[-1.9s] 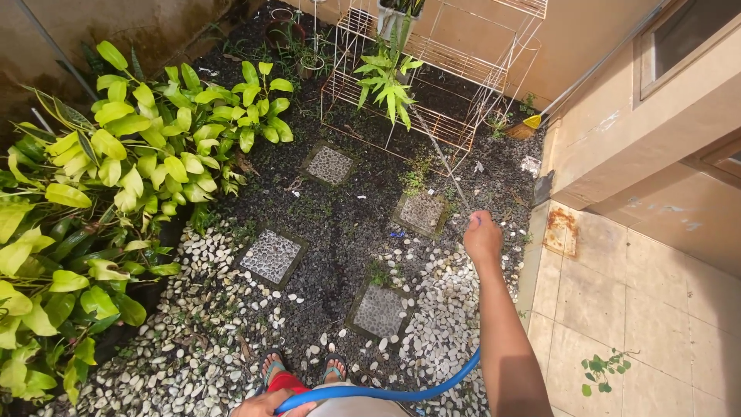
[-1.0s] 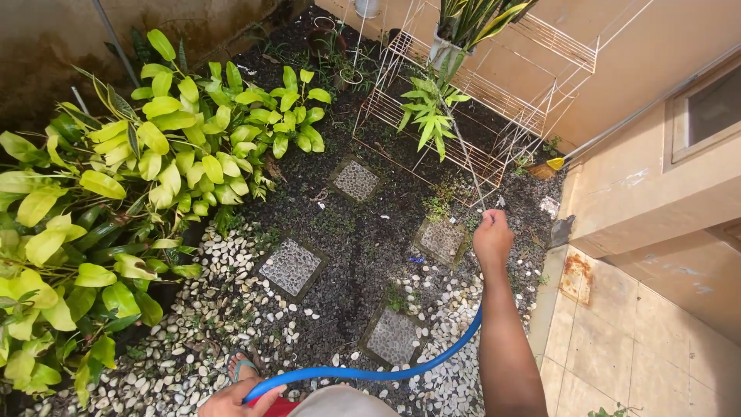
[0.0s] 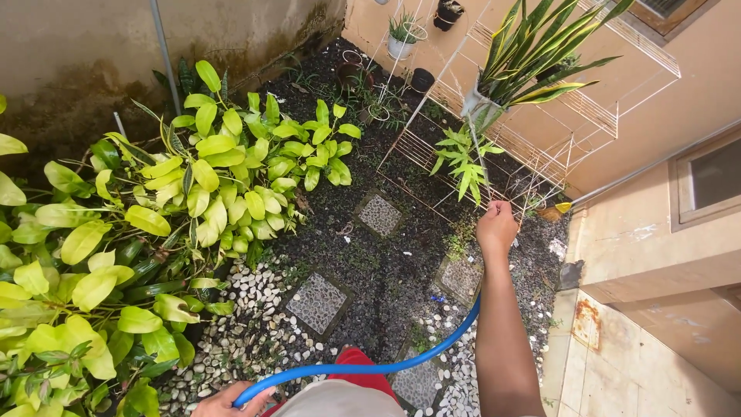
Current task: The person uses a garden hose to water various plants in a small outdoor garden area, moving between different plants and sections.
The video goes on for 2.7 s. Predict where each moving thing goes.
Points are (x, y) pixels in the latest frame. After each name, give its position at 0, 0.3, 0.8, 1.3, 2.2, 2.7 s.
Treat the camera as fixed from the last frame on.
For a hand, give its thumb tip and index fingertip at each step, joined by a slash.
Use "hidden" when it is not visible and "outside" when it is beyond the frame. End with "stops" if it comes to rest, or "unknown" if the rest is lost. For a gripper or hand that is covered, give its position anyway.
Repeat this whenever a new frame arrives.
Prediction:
blue garden hose: (376, 370) (390, 317) (438, 246) (430, 211) (406, 120) (409, 89)
left hand: (272, 389)/(262, 395) (288, 346)/(279, 350) (355, 260)/(343, 258) (352, 226)/(338, 228) (345, 129)/(337, 132) (357, 106)/(349, 110)
right hand: (498, 209)/(489, 208) (493, 169)/(485, 170) (514, 130)/(503, 130) (497, 112)/(490, 116) (470, 35)/(469, 40) (455, 10)/(455, 13)

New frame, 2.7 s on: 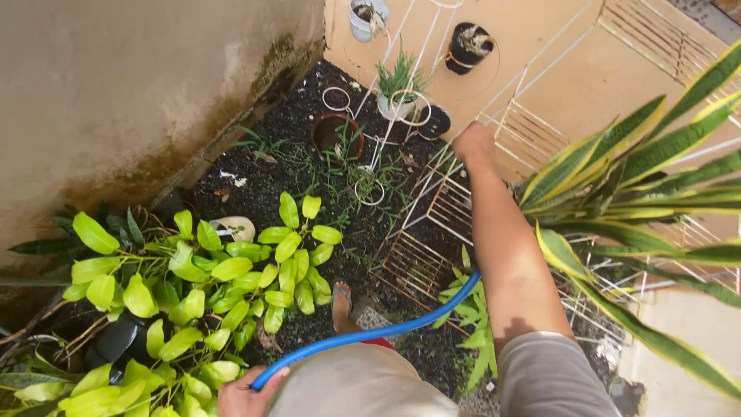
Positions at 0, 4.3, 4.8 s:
right hand: (467, 141)/(468, 138) outside outside

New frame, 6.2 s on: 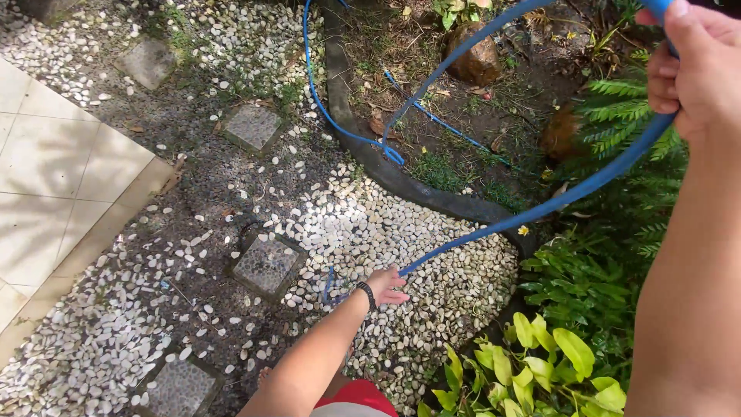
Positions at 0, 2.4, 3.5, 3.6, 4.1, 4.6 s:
blue garden hose: (544, 208) (384, 146) (353, 154) (345, 148) (337, 174) (331, 126)
left hand: (395, 264)/(401, 276) (412, 95)/(409, 72) (291, 167)/(292, 169) (293, 163)/(295, 167) (336, 123)/(340, 119) (336, 48)/(317, 61)
right hand: (673, 5)/(640, 23) (336, 165)/(368, 167) (389, 192)/(381, 186) (388, 194)/(378, 191) (366, 250)/(350, 247) (355, 228)/(353, 231)

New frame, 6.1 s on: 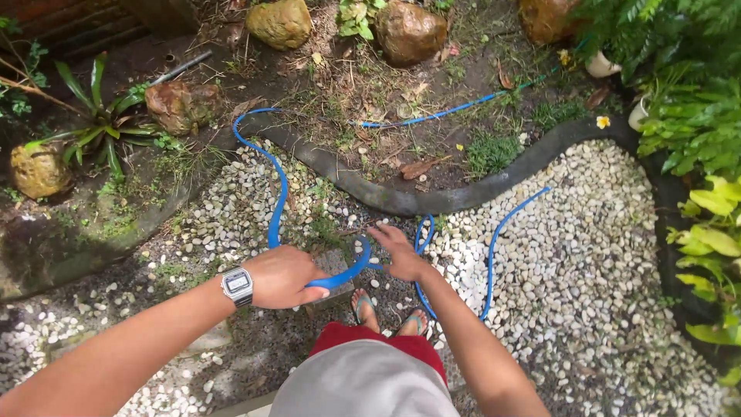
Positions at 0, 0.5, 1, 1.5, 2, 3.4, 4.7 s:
blue garden hose: (342, 278) (266, 313) (249, 254) (368, 257) (390, 244) (418, 223) (484, 236)
left hand: (326, 295)/(301, 292) (223, 344)/(235, 330) (144, 291)/(163, 255) (280, 272)/(313, 250) (390, 256)/(379, 267) (459, 223)/(446, 231) (528, 207)/(519, 220)
right hand: (383, 268)/(368, 229) (306, 291)/(304, 281) (344, 220)/(344, 217) (307, 293)/(297, 285) (297, 344)/(272, 337) (377, 251)/(378, 239) (461, 269)/(461, 260)

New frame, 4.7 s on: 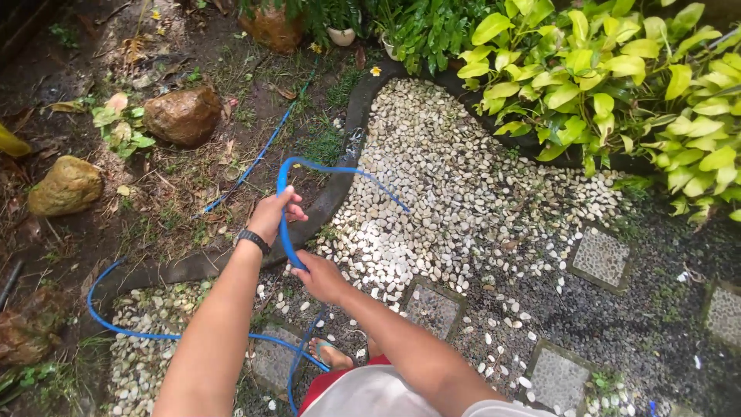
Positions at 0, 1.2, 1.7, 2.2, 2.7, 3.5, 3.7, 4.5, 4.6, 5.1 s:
blue garden hose: (285, 232) (314, 211) (295, 189) (377, 191) (449, 172) (462, 156) (479, 153) (549, 136) (564, 134) (425, 119)
left hand: (292, 186)/(301, 199) (284, 182)/(296, 190) (297, 208)/(308, 203) (333, 227)/(349, 220) (410, 220)/(417, 207) (475, 157)/(468, 151) (478, 159)/(471, 160) (486, 220)/(493, 203) (473, 191)/(471, 168) (364, 94)/(381, 94)
right hand: (290, 270)/(290, 262) (313, 266)/(312, 264) (356, 232)/(350, 222) (452, 148)/(428, 139) (466, 91)/(466, 90) (454, 92)/(449, 91) (459, 85)/(444, 100) (559, 43)/(556, 35) (564, 34)/(557, 24) (447, 113)/(427, 98)

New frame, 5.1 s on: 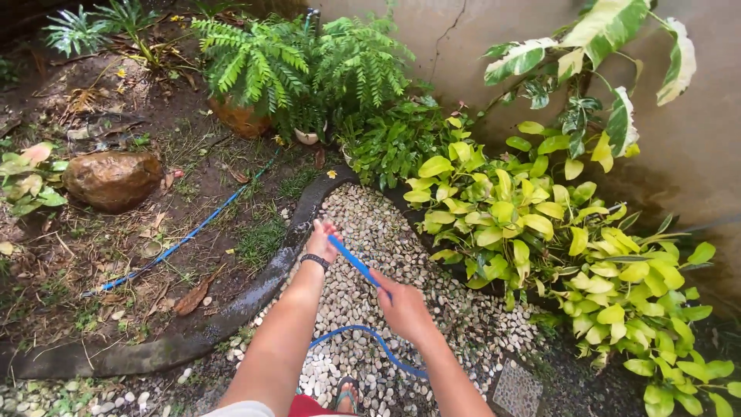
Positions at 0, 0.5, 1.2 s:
blue garden hose: (365, 272) (298, 250) (432, 288)
left hand: (313, 221)/(330, 225) (267, 206)/(271, 222) (408, 318)/(401, 345)
right hand: (381, 297)/(365, 274) (292, 278)/(285, 257) (442, 212)/(453, 198)

